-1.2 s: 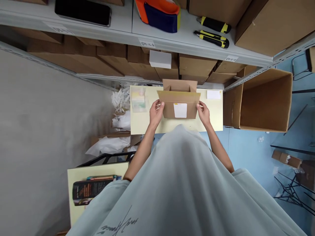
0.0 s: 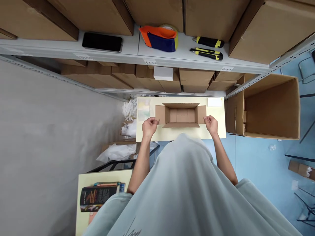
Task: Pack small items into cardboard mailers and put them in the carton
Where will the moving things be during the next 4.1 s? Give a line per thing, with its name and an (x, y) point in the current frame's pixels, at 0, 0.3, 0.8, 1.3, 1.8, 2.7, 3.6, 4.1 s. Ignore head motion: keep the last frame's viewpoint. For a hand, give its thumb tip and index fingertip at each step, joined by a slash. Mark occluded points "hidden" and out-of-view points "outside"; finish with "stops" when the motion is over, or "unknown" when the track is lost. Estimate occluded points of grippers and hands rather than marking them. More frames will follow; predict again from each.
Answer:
clear plastic packet with pastel contents: (144, 108) (144, 108) (144, 108) (144, 108) (142, 109) (135, 111) (181, 117) (187, 117)
left hand: (157, 120)/(156, 120) (158, 121)/(157, 122) (160, 121)/(156, 119) (143, 117)/(143, 114) (139, 115)/(137, 112) unknown
right hand: (205, 117)/(206, 120) (206, 118)/(208, 122) (208, 114)/(208, 114) (171, 115)/(173, 114) (148, 113)/(153, 112) (141, 117)/(140, 117) (187, 117)/(182, 118) (192, 116)/(187, 117)

